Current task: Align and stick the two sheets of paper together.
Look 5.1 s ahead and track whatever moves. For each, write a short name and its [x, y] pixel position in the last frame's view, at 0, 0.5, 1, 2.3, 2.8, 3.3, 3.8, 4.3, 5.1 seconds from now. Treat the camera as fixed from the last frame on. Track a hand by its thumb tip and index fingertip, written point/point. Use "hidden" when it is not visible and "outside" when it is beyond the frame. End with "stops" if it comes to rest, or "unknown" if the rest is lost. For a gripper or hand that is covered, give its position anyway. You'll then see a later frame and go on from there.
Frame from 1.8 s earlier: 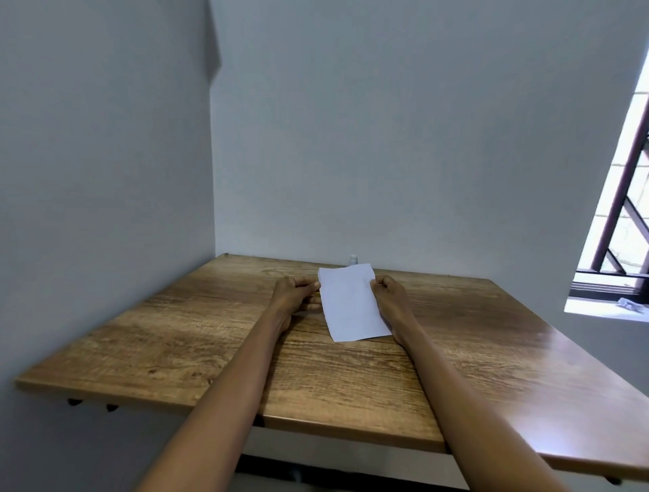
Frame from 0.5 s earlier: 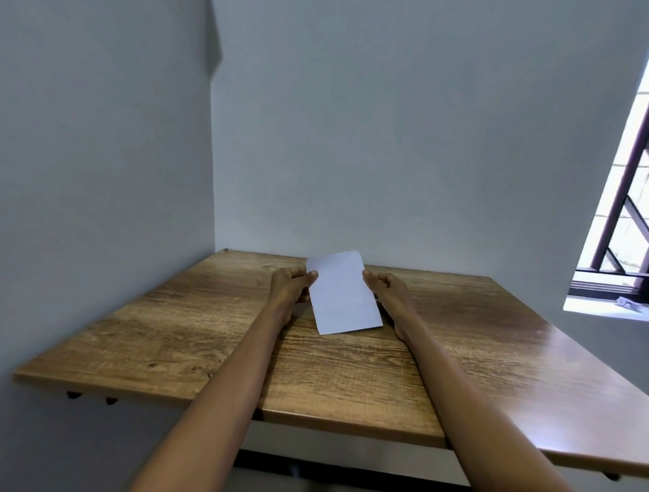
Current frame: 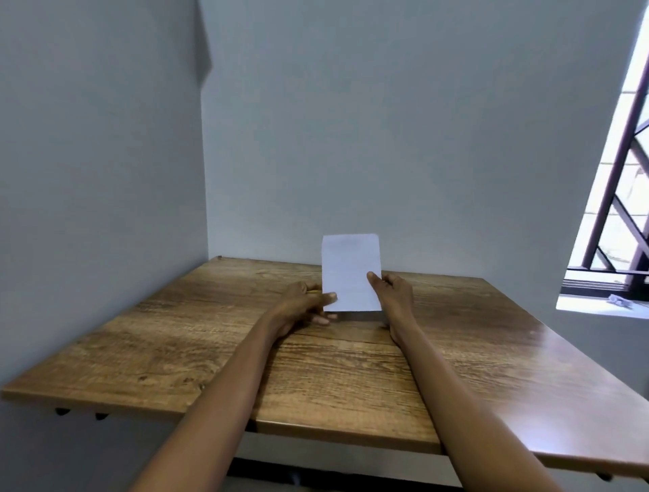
white paper sheets stuck together: [352, 273] [335, 255] [343, 264] [346, 263] [349, 266] [355, 273] [346, 273] [338, 272] [349, 278]
left hand: [337, 294]/[337, 291] [329, 289]/[328, 283] [327, 289]/[329, 283] [339, 290]/[332, 292] [335, 286]/[327, 289] [334, 286]/[328, 291] [335, 292]/[332, 288] [327, 288]/[327, 286] [325, 282]/[325, 278]
right hand: [369, 273]/[367, 284] [341, 286]/[344, 287] [345, 288]/[345, 285] [363, 272]/[360, 276] [363, 275]/[362, 277] [378, 271]/[380, 279] [371, 275]/[374, 279] [376, 276]/[378, 280] [383, 270]/[377, 281]

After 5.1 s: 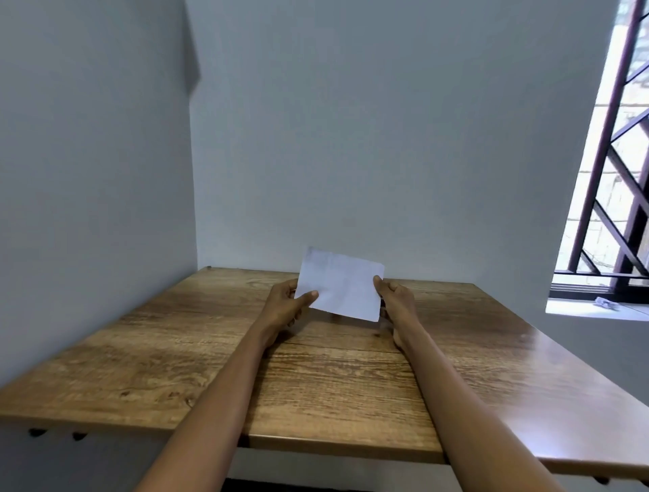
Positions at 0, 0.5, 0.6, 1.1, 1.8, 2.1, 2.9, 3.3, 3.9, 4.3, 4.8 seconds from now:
white paper sheets stuck together: [340, 285] [328, 297] [325, 299] [333, 294] [322, 268] [329, 275] [332, 287] [333, 287] [338, 292] [345, 293] [334, 302]
left hand: [316, 290]/[316, 286] [314, 291]/[308, 284] [311, 294]/[306, 286] [307, 285]/[308, 281] [324, 298]/[324, 301] [326, 304]/[324, 306] [324, 295]/[319, 280] [325, 297]/[320, 282] [330, 301]/[324, 288] [320, 302]/[318, 296] [313, 302]/[320, 283]
right hand: [374, 276]/[368, 288] [345, 290]/[346, 287] [340, 296]/[346, 287] [364, 284]/[357, 286] [332, 297]/[331, 292] [351, 286]/[352, 283] [339, 299]/[337, 295] [340, 294]/[337, 300] [360, 280]/[358, 288] [362, 282]/[361, 292] [347, 290]/[349, 283]

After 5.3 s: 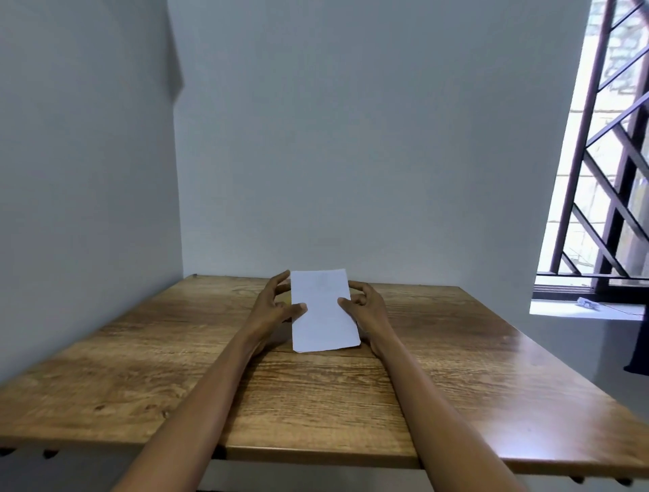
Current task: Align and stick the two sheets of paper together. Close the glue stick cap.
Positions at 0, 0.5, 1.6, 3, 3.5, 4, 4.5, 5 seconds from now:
white paper sheets stuck together: [322, 310] [415, 319] [404, 320] stops
blue glue stick: hidden [329, 286] [329, 286] [290, 275] [292, 272] [292, 274] [292, 274] [297, 274]
left hand: [304, 304]/[291, 272] [392, 318]/[388, 306] [353, 296]/[358, 277] [301, 274]/[299, 272] [297, 270]/[300, 263] [299, 273]/[299, 264] [299, 267]/[298, 259] [303, 269]/[303, 260]
right hand: [339, 298]/[346, 284] [427, 308]/[429, 296] [399, 292]/[395, 284] [300, 288]/[296, 290] [297, 290]/[293, 294] [293, 293]/[298, 300] [291, 287]/[297, 292] [294, 290]/[300, 291]

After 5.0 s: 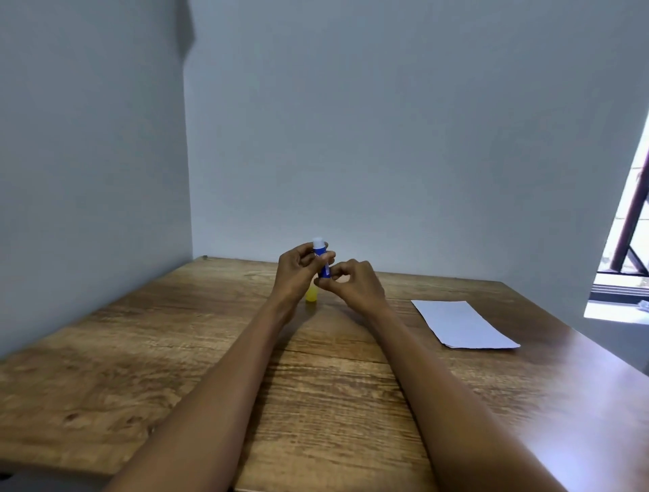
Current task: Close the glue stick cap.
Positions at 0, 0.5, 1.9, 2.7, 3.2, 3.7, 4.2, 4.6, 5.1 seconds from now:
blue glue stick: [321, 259] [322, 258] [329, 260] [318, 263] [316, 260] [316, 255] [320, 254] [310, 254] [327, 275]
yellow glue stick cap: [310, 294] [310, 294] [310, 294] [310, 294] [310, 294] [310, 294] [310, 294] [310, 294] [343, 242]
left hand: [327, 254]/[327, 243] [328, 254]/[328, 242] [333, 258]/[334, 245] [324, 257]/[324, 246] [322, 255]/[321, 242] [321, 253]/[321, 241] [327, 262]/[327, 250] [317, 263]/[317, 252] [338, 264]/[337, 260]
right hand: [314, 278]/[322, 279] [316, 276]/[324, 275] [314, 278]/[334, 275] [313, 279]/[316, 273] [313, 277]/[312, 274] [314, 274]/[313, 269] [308, 284]/[319, 264] [313, 291]/[319, 285] [347, 237]/[341, 238]

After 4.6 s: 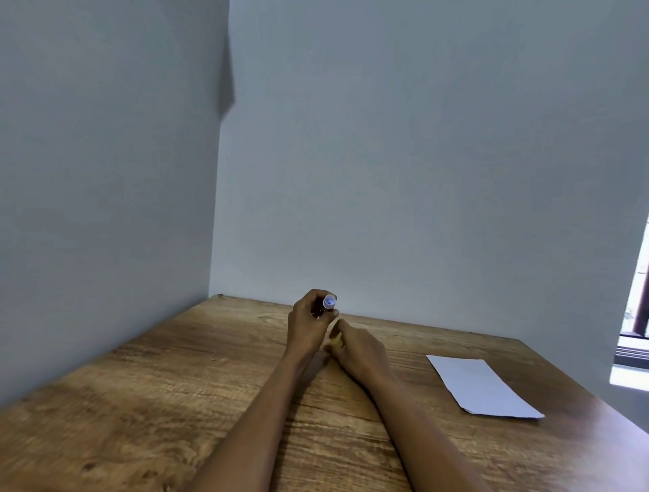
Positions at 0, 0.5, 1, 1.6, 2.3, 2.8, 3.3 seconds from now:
blue glue stick: [329, 303] [344, 326] [343, 332] [333, 339] [338, 335] [341, 335] [346, 339]
yellow glue stick cap: [327, 345] [362, 295] [356, 303] [339, 313] [345, 309] [338, 311] [349, 314]
left hand: [334, 312]/[335, 301] [355, 315]/[354, 310] [353, 324]/[356, 321] [337, 320]/[339, 312] [345, 319]/[349, 316] [342, 319]/[340, 314] [336, 304]/[351, 318]
right hand: [328, 341]/[333, 334] [365, 288]/[358, 288] [359, 294]/[355, 296] [334, 338]/[336, 305] [327, 354]/[344, 299] [336, 332]/[336, 294] [339, 337]/[350, 306]

